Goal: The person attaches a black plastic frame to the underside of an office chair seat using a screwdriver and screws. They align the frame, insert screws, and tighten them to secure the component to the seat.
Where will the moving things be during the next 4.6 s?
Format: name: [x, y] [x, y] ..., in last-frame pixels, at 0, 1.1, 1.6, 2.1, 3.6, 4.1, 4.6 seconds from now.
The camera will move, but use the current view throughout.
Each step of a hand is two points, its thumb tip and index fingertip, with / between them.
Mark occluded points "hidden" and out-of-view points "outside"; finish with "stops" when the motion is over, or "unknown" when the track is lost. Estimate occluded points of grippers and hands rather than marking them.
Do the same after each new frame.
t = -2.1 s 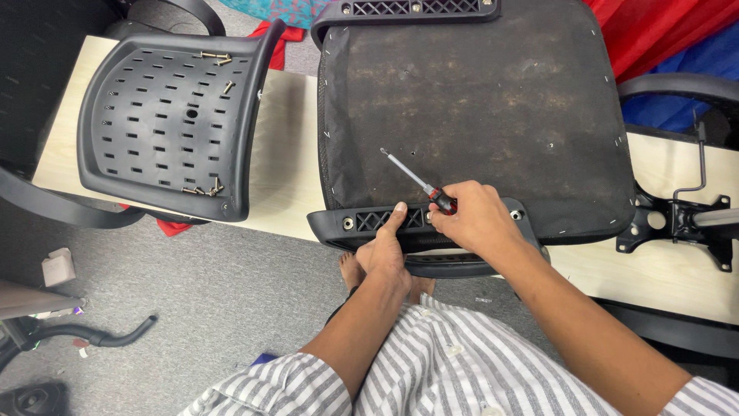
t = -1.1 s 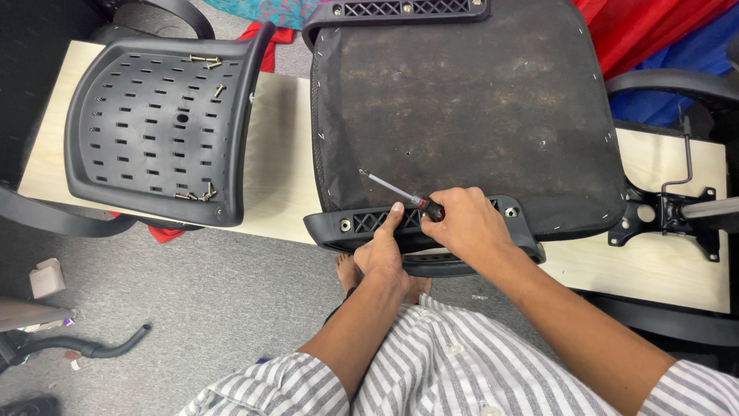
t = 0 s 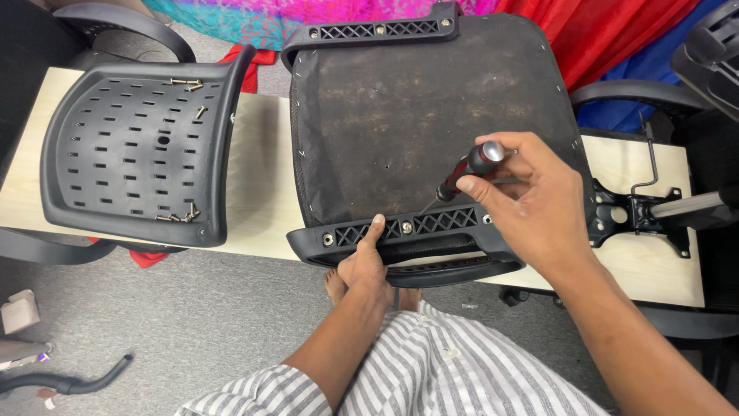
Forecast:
red and black screwdriver: [454, 183] [435, 194] [432, 199] [424, 193] [436, 197] [429, 184] [424, 193]
right hand: [461, 182]/[477, 141] [449, 204]/[426, 159] [422, 213]/[435, 186] [422, 209]/[440, 179] [435, 207]/[446, 182] [420, 209]/[427, 184] [423, 210]/[422, 174]

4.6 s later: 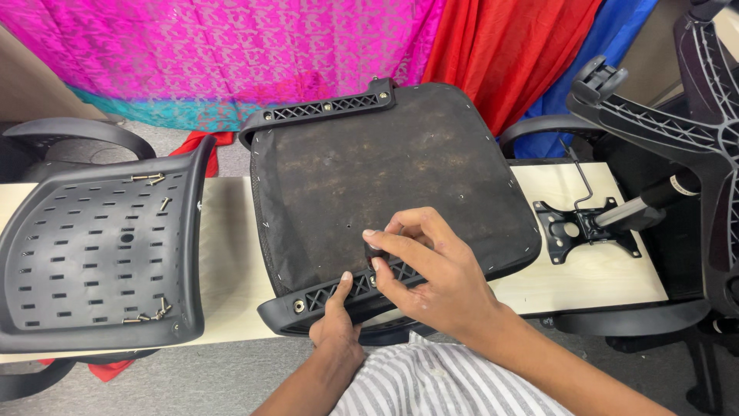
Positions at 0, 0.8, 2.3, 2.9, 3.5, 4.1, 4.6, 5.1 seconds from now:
red and black screwdriver: [373, 248] [369, 249] [367, 253] [377, 257] [377, 253] [381, 256] [371, 265] [379, 262]
right hand: [376, 264]/[367, 233] [373, 267]/[366, 238] [375, 277]/[372, 251] [369, 276]/[382, 257] [380, 272]/[380, 247] [380, 282]/[375, 257] [377, 284]/[370, 261] [384, 281]/[381, 250]

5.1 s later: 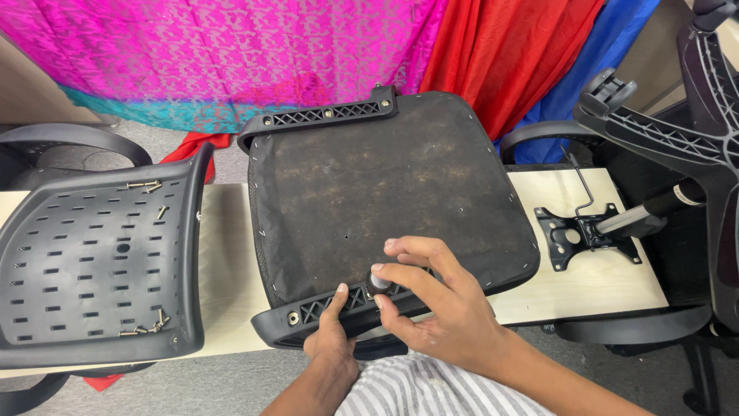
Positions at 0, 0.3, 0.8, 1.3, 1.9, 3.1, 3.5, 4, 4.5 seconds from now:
right hand: [383, 300]/[380, 270] [376, 302]/[376, 275] [379, 301]/[377, 274] [373, 309]/[368, 282] [372, 301]/[375, 286] [384, 307]/[372, 275] [373, 304]/[378, 281] [390, 296]/[379, 270] [382, 301]/[385, 270]

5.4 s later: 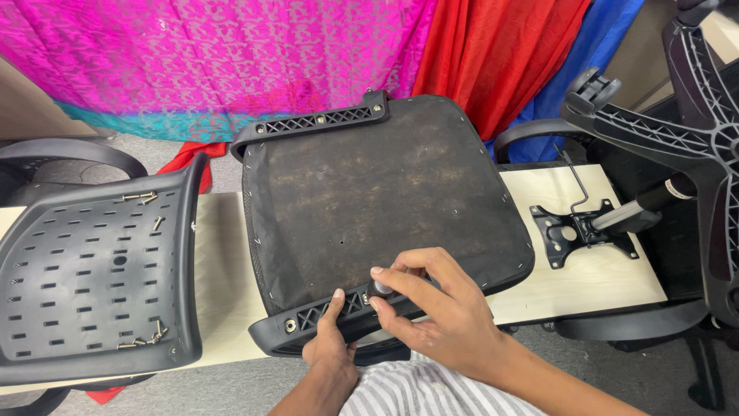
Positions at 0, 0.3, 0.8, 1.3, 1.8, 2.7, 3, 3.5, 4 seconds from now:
red and black screwdriver: [380, 287] [377, 286] [379, 289] [376, 285] [371, 283] [375, 285] [376, 281] [379, 277] [351, 296]
right hand: [378, 304]/[379, 272] [373, 305]/[382, 284] [385, 308]/[379, 276] [367, 308]/[379, 291] [379, 303]/[368, 278] [386, 297]/[383, 273] [379, 293]/[386, 268] [365, 286]/[378, 264] [356, 316]/[348, 284]

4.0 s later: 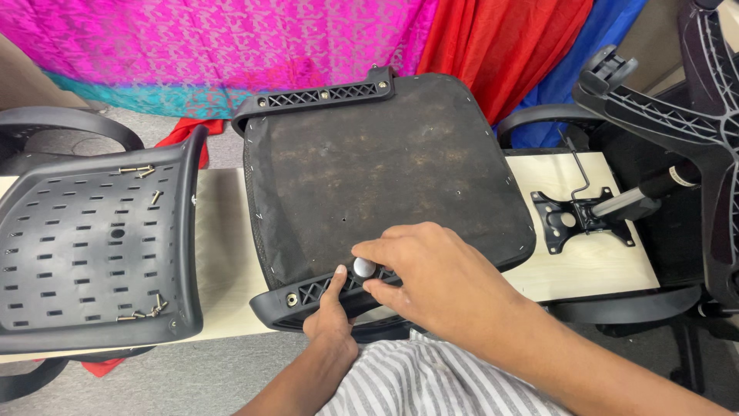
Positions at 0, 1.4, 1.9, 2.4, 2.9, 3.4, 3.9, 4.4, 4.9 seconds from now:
red and black screwdriver: [364, 269] [427, 243] [471, 267] [467, 276] [458, 277] [441, 270] [384, 261] [311, 261] [258, 268]
black plastic armrest frame: [367, 283] [367, 285] [355, 279] [352, 279] stops
left hand: [342, 269]/[341, 295] [338, 275]/[339, 300] [325, 266]/[322, 289] [322, 266]/[321, 291] [306, 271]/[319, 288] [265, 300]/[307, 312] [222, 339]/[223, 344] [178, 326]/[156, 323] [174, 309]/[155, 306]
right hand: [370, 288]/[361, 257] [437, 175]/[436, 189] [440, 223]/[445, 225] [424, 240]/[428, 242] [410, 242]/[416, 244] [395, 242]/[401, 241] [334, 254]/[339, 249] [257, 263]/[265, 254] [210, 274]/[218, 265]

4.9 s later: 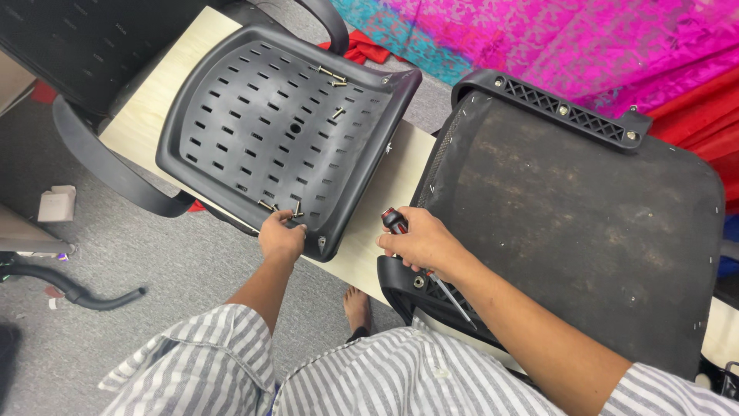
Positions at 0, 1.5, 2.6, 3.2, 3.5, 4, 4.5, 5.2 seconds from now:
red and black screwdriver: [424, 263] [471, 299] [594, 366] outside outside outside outside [661, 371]
black plastic armrest frame: [462, 312] [462, 312] [462, 312] [492, 316] [485, 312] [497, 318] [496, 320] [506, 325]
black office chair seat: [572, 231] [572, 231] [572, 231] [567, 220] [565, 215] [575, 217] stops
metal screw: hidden [305, 219] [562, 305] [636, 366] [636, 368] [653, 373] [630, 368] [624, 345]
left hand: [303, 228]/[290, 214] [302, 219]/[296, 220] [567, 301]/[560, 302] [515, 317]/[468, 325] [502, 295]/[481, 305] [514, 298]/[492, 315] [524, 302]/[495, 317] [540, 310]/[504, 324]
right hand: [381, 242]/[387, 235] [436, 255]/[437, 258] [574, 309]/[564, 298] [654, 376]/[643, 364] [653, 377]/[643, 365] [669, 381]/[658, 370] [646, 374]/[635, 363] [631, 350]/[625, 350]

